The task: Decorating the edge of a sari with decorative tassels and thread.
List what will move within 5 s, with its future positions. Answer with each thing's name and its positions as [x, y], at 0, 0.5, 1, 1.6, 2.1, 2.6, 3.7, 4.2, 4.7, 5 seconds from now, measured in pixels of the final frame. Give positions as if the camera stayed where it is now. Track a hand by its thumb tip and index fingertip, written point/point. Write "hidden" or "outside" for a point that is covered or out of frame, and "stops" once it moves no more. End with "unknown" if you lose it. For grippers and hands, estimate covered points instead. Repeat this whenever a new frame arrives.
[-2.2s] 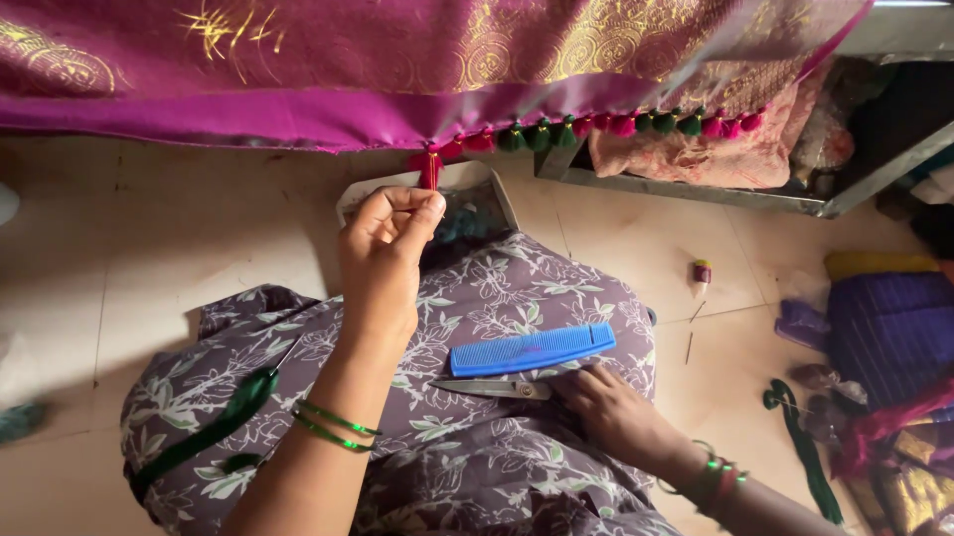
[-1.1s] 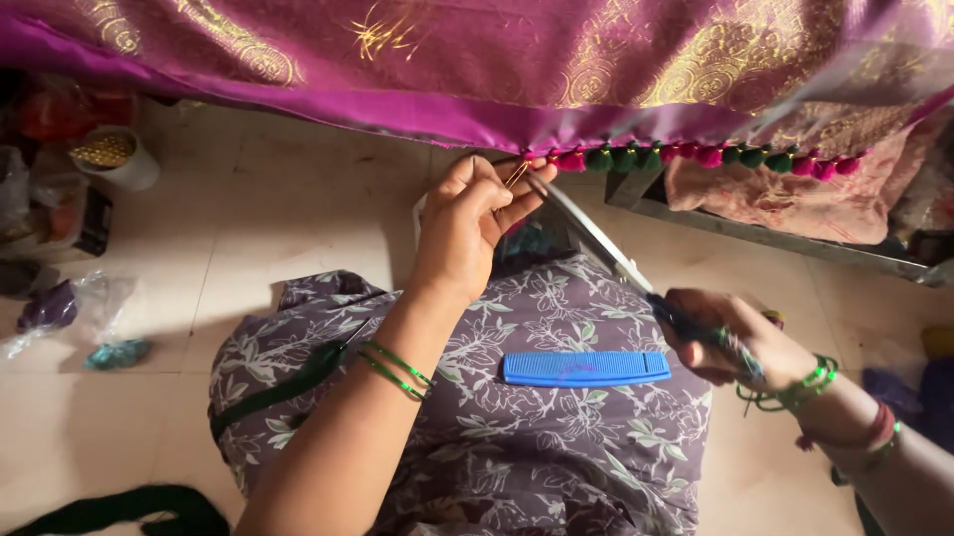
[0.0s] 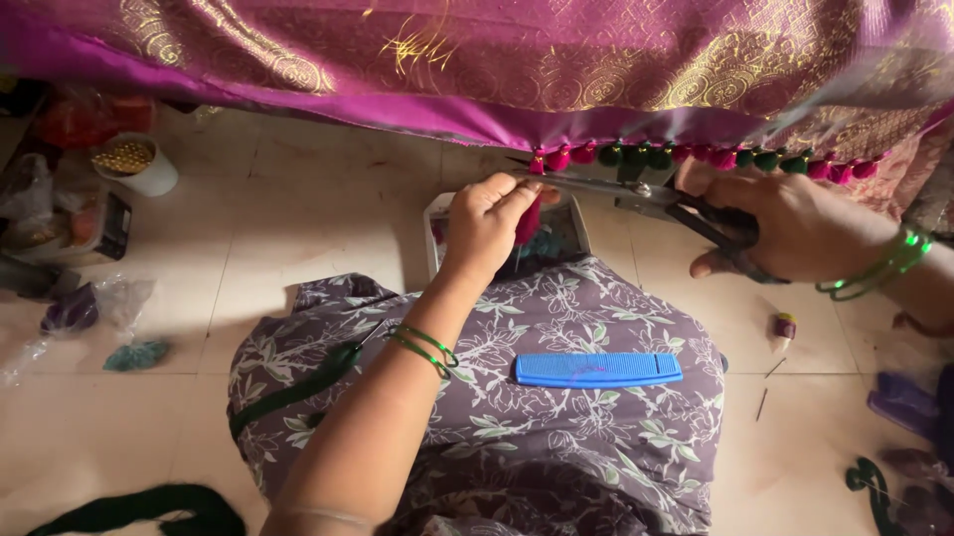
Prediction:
black-handled scissors: [663, 199] [652, 198] [684, 352] [638, 456] [638, 456] [638, 456] [638, 456] [661, 481] [667, 483] [713, 493]
pink thread bundle: [528, 217] [520, 217] [494, 233] [541, 266] [653, 286] [566, 270] [697, 325] [699, 341] stops
left hand: [532, 185]/[543, 189] [527, 185]/[541, 188] [508, 209]/[517, 215] [543, 243]/[551, 253] [640, 252]/[653, 262] [549, 243]/[562, 249] [601, 166]/[606, 184] [586, 152]/[592, 163] [601, 169]/[603, 170] [619, 172]/[612, 164]
right hand: [697, 278]/[700, 201] [682, 279]/[678, 206] [700, 390]/[696, 355] [582, 363]/[596, 339] [606, 348]/[625, 299] [609, 254]/[595, 240] [645, 370]/[640, 358] [688, 514]/[668, 464] outside outside/[702, 494]

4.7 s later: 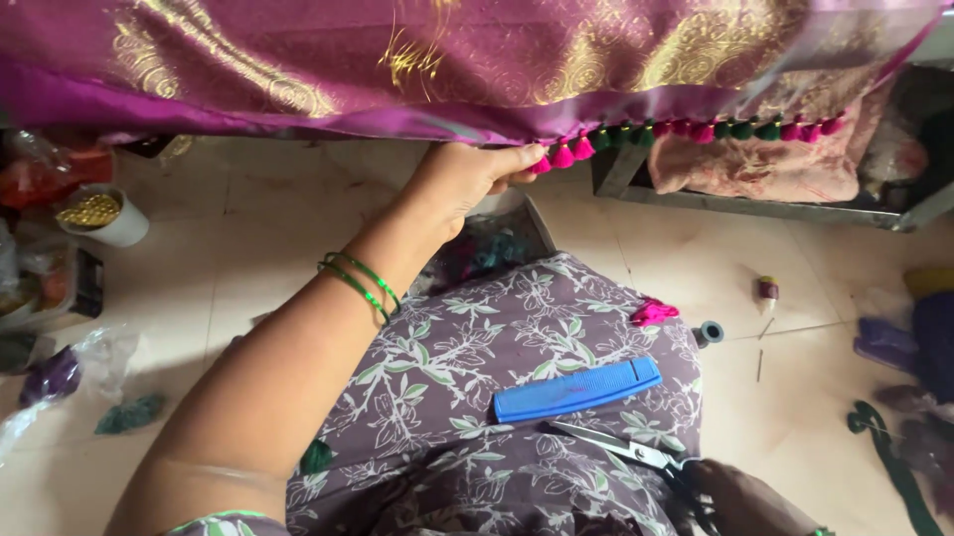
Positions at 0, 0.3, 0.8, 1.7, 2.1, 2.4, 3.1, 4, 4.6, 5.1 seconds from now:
black-handled scissors: [659, 462] [697, 462] [683, 273] [658, 327] [570, 422] [571, 377] stops
pink thread bundle: [653, 313] [653, 313] [653, 313] [653, 313] [653, 313] [638, 285] [454, 298] [325, 343] stops
dark green thread skein with needle: [269, 384] [269, 384] [269, 384] [269, 384] [269, 384] [282, 367] [307, 303] [483, 301] [642, 247] [614, 255]
left hand: [536, 154]/[540, 155] [553, 153]/[547, 148] [547, 158]/[548, 147] [535, 145]/[532, 138] [381, 286]/[365, 281] [359, 329]/[351, 331] [267, 266]/[277, 257] [564, 333]/[557, 323] [544, 334]/[543, 295] [531, 332]/[525, 332]
right hand: outside/[721, 523] [731, 506]/[692, 466] [708, 317]/[706, 308] [684, 369]/[684, 341] [687, 446]/[658, 431] [667, 308]/[662, 302] [474, 316]/[474, 304] [571, 286]/[568, 283] [705, 250]/[707, 225] [793, 207]/[787, 192]

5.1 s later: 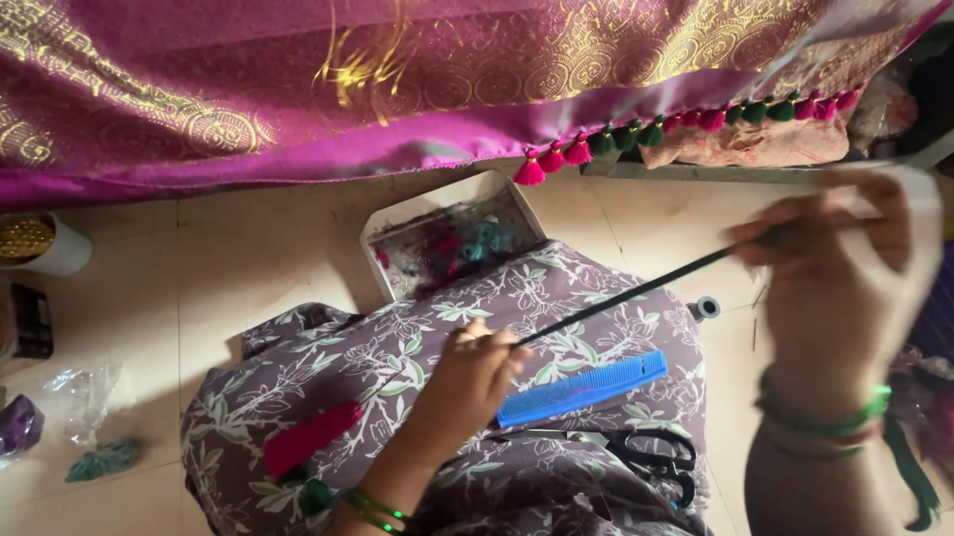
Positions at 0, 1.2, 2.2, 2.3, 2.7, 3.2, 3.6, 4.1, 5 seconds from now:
dark green thread skein with needle: [634, 292] [507, 248] [489, 268] [489, 266] [492, 267] [496, 262] [476, 252] [499, 244] [499, 231]
left hand: [528, 352]/[520, 351] [507, 200]/[511, 189] [502, 202]/[508, 202] [501, 202]/[506, 203] [505, 206]/[513, 205] [499, 204]/[506, 197] [487, 176]/[510, 202] [524, 194]/[533, 189] [509, 182]/[531, 204]
right hand: [814, 208]/[808, 192] [544, 215]/[539, 212] [524, 224]/[517, 215] [525, 222]/[517, 213] [525, 214]/[516, 207] [528, 214]/[522, 210] [520, 198]/[518, 185] [560, 178]/[559, 162] [576, 134]/[590, 139]

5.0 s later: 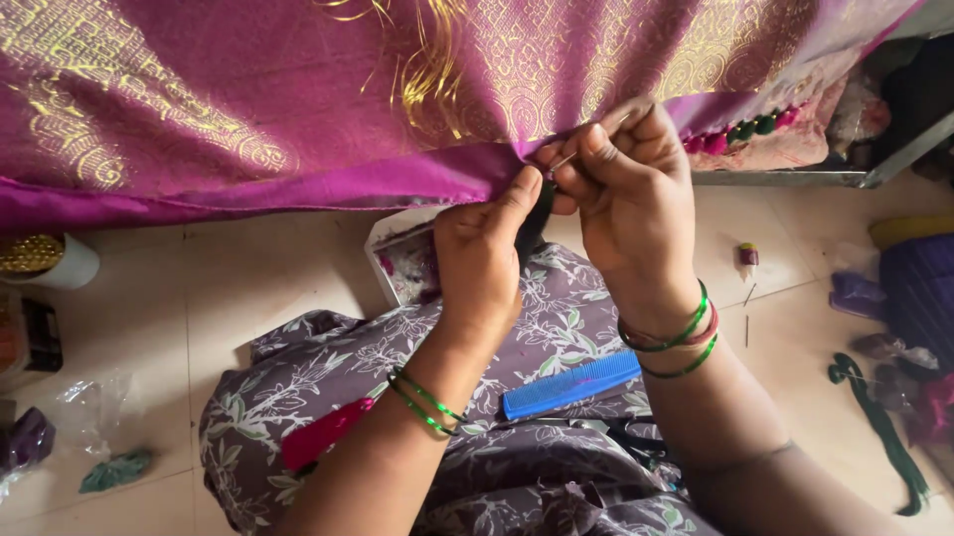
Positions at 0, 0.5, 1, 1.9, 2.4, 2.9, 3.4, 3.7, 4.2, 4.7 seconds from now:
dark green thread skein with needle: [537, 213] [530, 212] [530, 217] [534, 217] [529, 185] [700, 167] [690, 199] [655, 213] [494, 266] [491, 223]
left hand: [525, 176]/[545, 196] [523, 174]/[549, 181] [521, 165]/[544, 174] [531, 169]/[561, 184] [515, 163]/[542, 169] [517, 191]/[527, 197] [497, 161]/[493, 150] [496, 176]/[503, 172] [497, 193]/[519, 199] [483, 229]/[490, 223]
right hand: [590, 128]/[603, 133] [586, 140]/[597, 126] [586, 130]/[598, 134] [595, 126]/[613, 128] [627, 106]/[641, 119] unknown

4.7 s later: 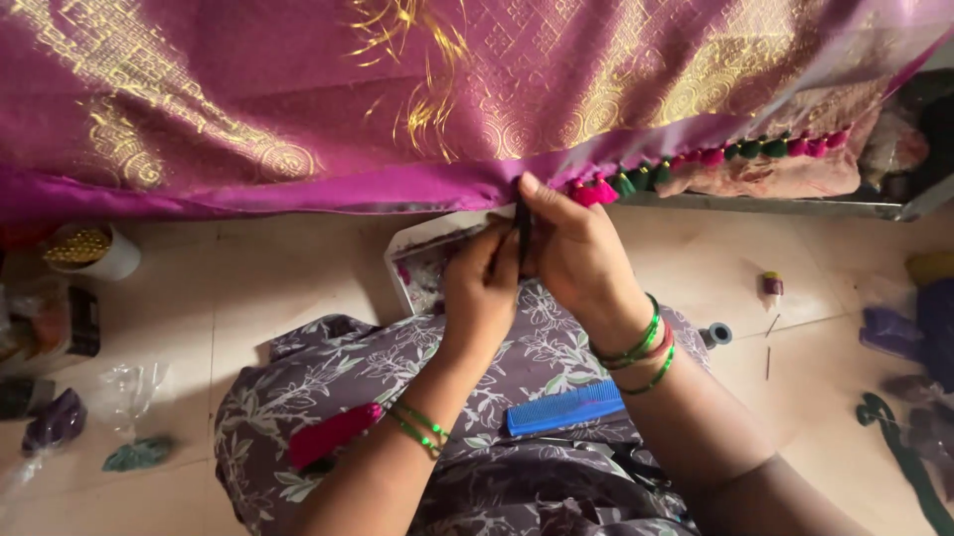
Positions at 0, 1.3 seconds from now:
dark green thread skein with needle: [523, 231] [559, 252]
left hand: [515, 236]/[522, 231] [531, 203]/[534, 202]
right hand: [544, 176]/[522, 188] [587, 260]/[548, 277]

